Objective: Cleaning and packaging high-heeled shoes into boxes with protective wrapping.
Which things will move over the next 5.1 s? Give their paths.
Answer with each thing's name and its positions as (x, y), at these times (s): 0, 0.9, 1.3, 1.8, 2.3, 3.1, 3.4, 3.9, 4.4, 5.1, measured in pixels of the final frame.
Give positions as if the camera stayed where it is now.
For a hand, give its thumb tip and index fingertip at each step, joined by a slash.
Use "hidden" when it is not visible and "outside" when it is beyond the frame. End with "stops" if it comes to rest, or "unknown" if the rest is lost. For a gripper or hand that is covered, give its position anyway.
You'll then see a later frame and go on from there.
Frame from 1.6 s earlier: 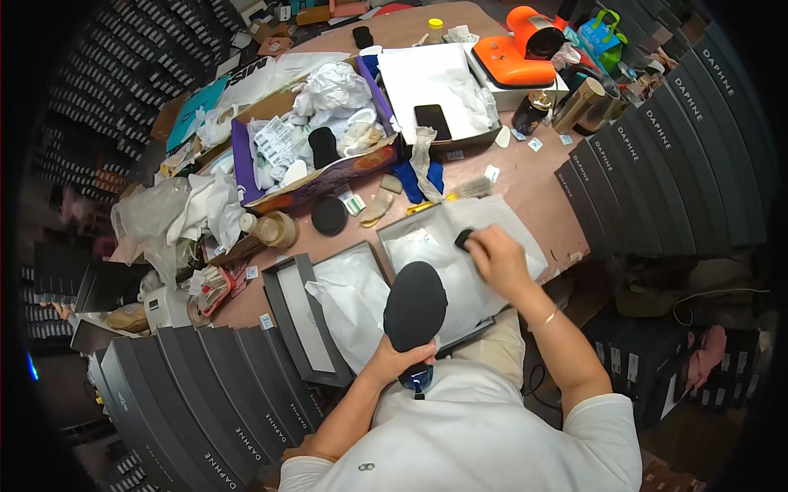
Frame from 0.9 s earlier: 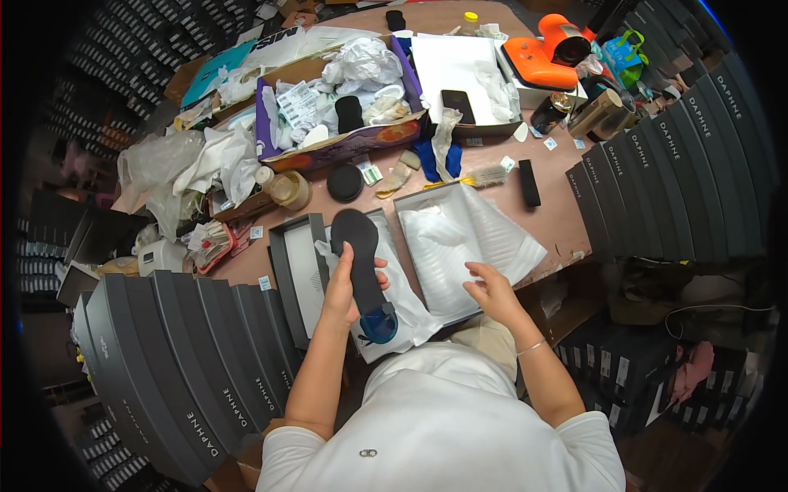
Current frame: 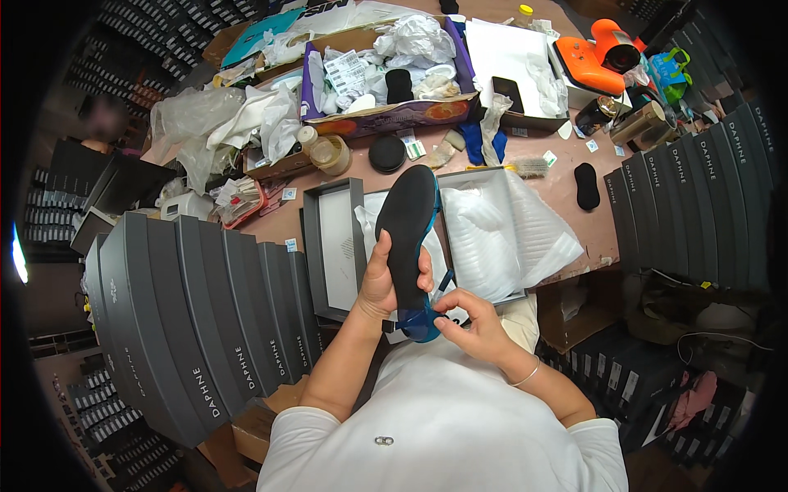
teal high-heeled sandal: (410, 252) (411, 262) (403, 262) (387, 247) (355, 226) (321, 249) (293, 230) (287, 238) (310, 263) (365, 283)
stained off-white rag: (492, 128) (492, 128) (492, 128) (489, 124) (494, 159) (349, 166) (326, 155) (352, 124) (318, 146) (443, 322)
left hand: (375, 230)/(422, 243) (388, 243)/(427, 256) (433, 288)/(443, 286) (423, 274)/(428, 274) (379, 255)/(402, 250) (337, 277)/(361, 269) (304, 253)/(330, 246) (303, 268)/(330, 260) (329, 293)/(356, 287) (383, 321)/(401, 329)
right hand: (438, 323)/(438, 311) (441, 326)/(437, 315) (462, 294)/(460, 287) (500, 100)/(505, 91) (499, 146)/(505, 152) (321, 136)/(322, 129) (315, 138)/(314, 132) (352, 116)/(362, 100) (316, 153)/(310, 134) (446, 340)/(445, 330)

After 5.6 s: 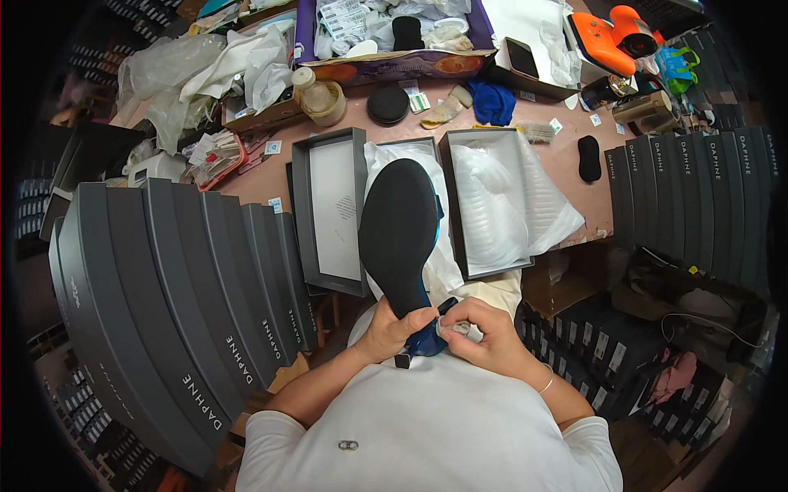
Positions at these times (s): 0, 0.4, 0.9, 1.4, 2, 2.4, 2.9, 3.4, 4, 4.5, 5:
stained off-white rag: (456, 327) (450, 325) (455, 330) (451, 327) (455, 332) (453, 328) (469, 319) (451, 323) (448, 323) (452, 309) (445, 322)
left hand: (431, 311)/(430, 308) (431, 309)/(430, 312) (428, 308)/(426, 309) (425, 304)/(426, 305) (429, 307)/(428, 307) (428, 304)/(429, 308) (424, 294)/(427, 304) (428, 306)/(426, 312) (425, 306)/(424, 313) (429, 306)/(430, 308) (415, 295)/(418, 301)
right hand: (445, 335)/(447, 326) (442, 331)/(443, 323) (445, 336)/(446, 329) (438, 331)/(442, 323) (443, 335)/(445, 329) (440, 329)/(443, 321) (459, 326)/(463, 322) (437, 329)/(441, 323) (433, 326)/(439, 322) (437, 312)/(443, 308) (435, 328)/(439, 325)

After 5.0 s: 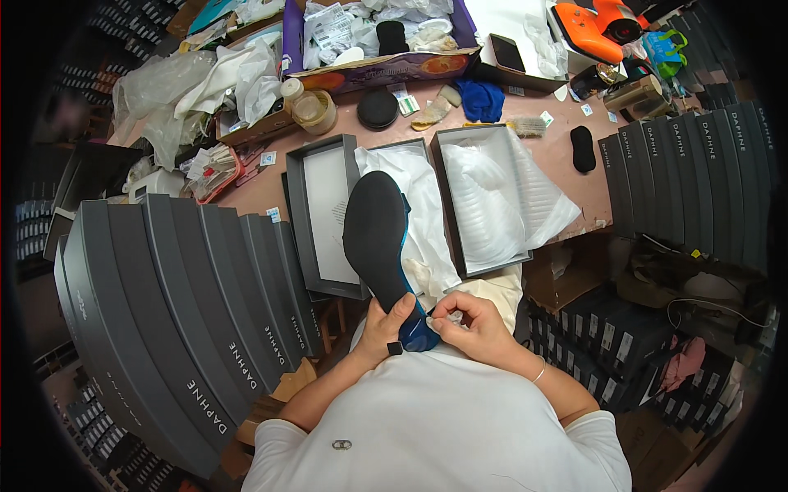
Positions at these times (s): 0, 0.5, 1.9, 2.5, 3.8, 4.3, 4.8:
teal high-heeled sandal: (382, 258) (383, 264) (363, 253) (297, 214) (272, 206) (283, 234) (360, 257)
stained off-white rag: (443, 320) (451, 326) (439, 292) (379, 175) (351, 83) (351, 109) (445, 320)
small clear bottle with white cap: (302, 101) (302, 101) (302, 101) (302, 101) (316, 92) (304, 101) (304, 101)
left hand: (411, 294)/(415, 301) (417, 304)/(417, 310) (383, 277)/(403, 298) (339, 238)/(356, 249) (307, 221)/(335, 234) (324, 266)/(355, 266) (396, 298)/(404, 302)
right hand: (434, 326)/(437, 323) (434, 334)/(438, 330) (442, 282)/(434, 276) (355, 138)/(354, 135) (334, 75)/(344, 55) (341, 100)/(342, 98) (429, 330)/(430, 321)

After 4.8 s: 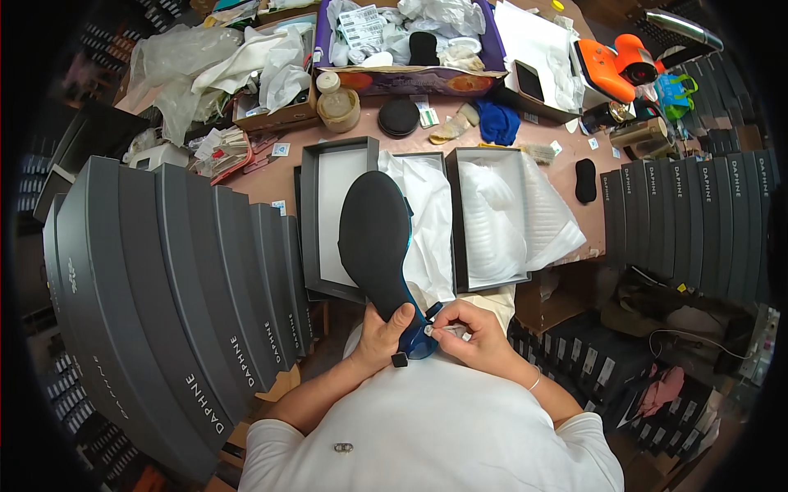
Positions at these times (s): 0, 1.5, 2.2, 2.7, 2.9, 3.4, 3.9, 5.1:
teal high-heeled sandal: (380, 261) (388, 248) (371, 239) (334, 212) (315, 227) stops
stained off-white rag: (448, 331) (467, 290) (453, 293) (436, 98) (418, 106) stops
white fabric shoe bag: hidden hidden hidden hidden hidden hidden (485, 249) (456, 207)
white foam wrapping sheet: (510, 215) (510, 215) (510, 215) (510, 215) (510, 215) (504, 208) (518, 205) (531, 209)
left hand: (410, 305)/(414, 310) (410, 268)/(415, 242) (362, 245)/(392, 225) (345, 235)/(341, 225) (327, 236)/(314, 226) (416, 250)/(406, 214) (493, 334)/(501, 313) (422, 182)/(438, 176)
right hand: (437, 338)/(439, 330) (486, 281)/(488, 281) (457, 290)/(460, 287) (454, 88)/(451, 78) (499, 171)/(497, 161) (503, 235)/(504, 229) (463, 209)/(462, 204) (488, 259)/(487, 234)

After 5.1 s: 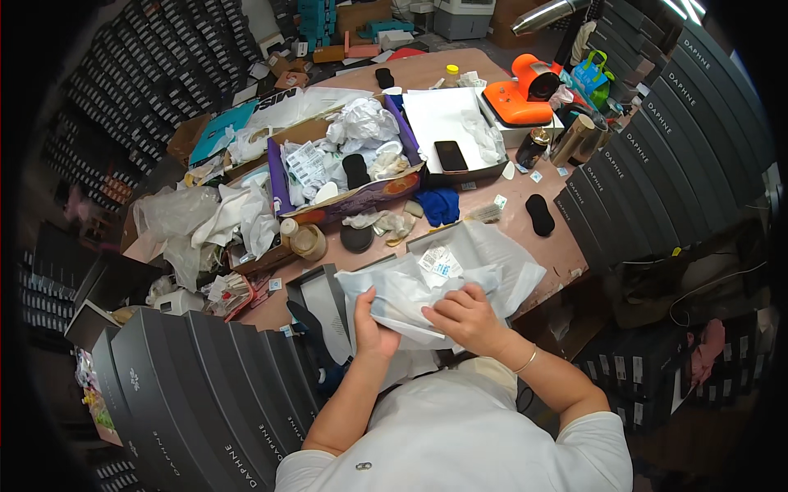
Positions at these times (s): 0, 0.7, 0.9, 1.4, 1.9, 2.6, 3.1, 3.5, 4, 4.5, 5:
teal high-heeled sandal: (412, 299) (399, 321) (401, 311) (413, 304) (463, 317) (404, 332) (394, 336) (393, 338) (391, 330) (422, 316) (440, 290)
white fabric shoe bag: (406, 295) (376, 330) (390, 316) (404, 310) (336, 331) (391, 370) (376, 365) (373, 362) (366, 364) (373, 352) (375, 347)
left hand: (369, 287)/(386, 277) (352, 335)/(361, 319) (362, 345)/(369, 343) (382, 343)/(388, 331) (293, 327)/(292, 296) (363, 308)/(383, 299) (366, 311)/(392, 305) (380, 318)/(366, 299) (370, 310)/(346, 281) (359, 315)/(361, 293) (363, 310)/(337, 288)
right hand: (444, 327)/(432, 308) (433, 327)/(424, 310) (449, 319)/(438, 306) (477, 303)/(458, 294) (521, 306)/(510, 299) (450, 380)/(444, 371) (418, 405)/(416, 374) (421, 398)/(415, 375) (433, 381)/(430, 355) (479, 331)/(458, 333) (504, 309)/(473, 309)

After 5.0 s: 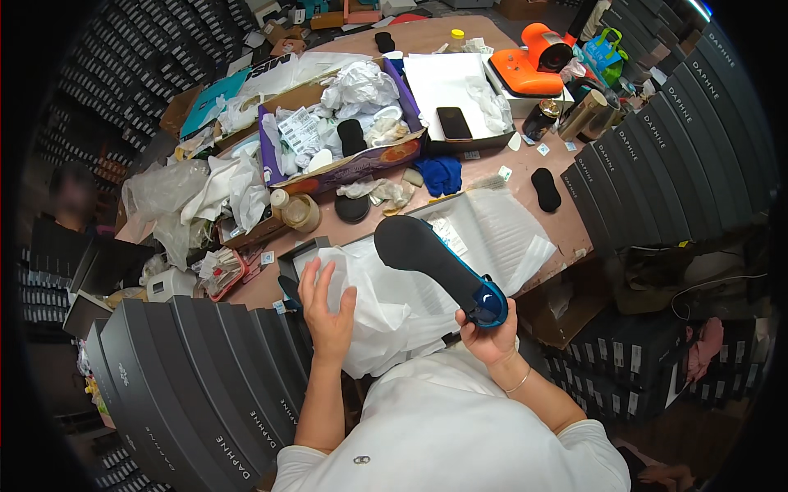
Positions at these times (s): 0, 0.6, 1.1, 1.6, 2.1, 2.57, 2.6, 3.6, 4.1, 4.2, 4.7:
teal high-heeled sandal: (441, 267) (364, 283) (361, 302) (361, 300) (364, 307) (429, 283) (440, 281) (406, 384) (385, 346) (402, 335) (478, 344)
white fabric shoe bag: (369, 314) (369, 314) (369, 314) (369, 314) (369, 314) (369, 314) (369, 314) (319, 339) (317, 358) (328, 357) (428, 359)
left hand: (357, 289)/(330, 264) (359, 291)/(363, 270) (355, 305)/(381, 286) (354, 299)/(382, 282) (355, 309)/(381, 286) (401, 330)/(393, 296) (406, 333)/(405, 297) (302, 331)/(290, 316) (302, 337)/(298, 326) (317, 338)/(312, 329) (423, 356)/(418, 350)
right hand: (509, 291)/(476, 289) (404, 378)/(400, 341) (412, 364)/(409, 351) (417, 371)/(415, 364) (377, 387)/(358, 367) (429, 382)/(442, 309) (437, 377)/(451, 306) (473, 413)/(412, 379) (445, 346)/(393, 349) (474, 329)/(416, 343) (535, 339)/(456, 334)

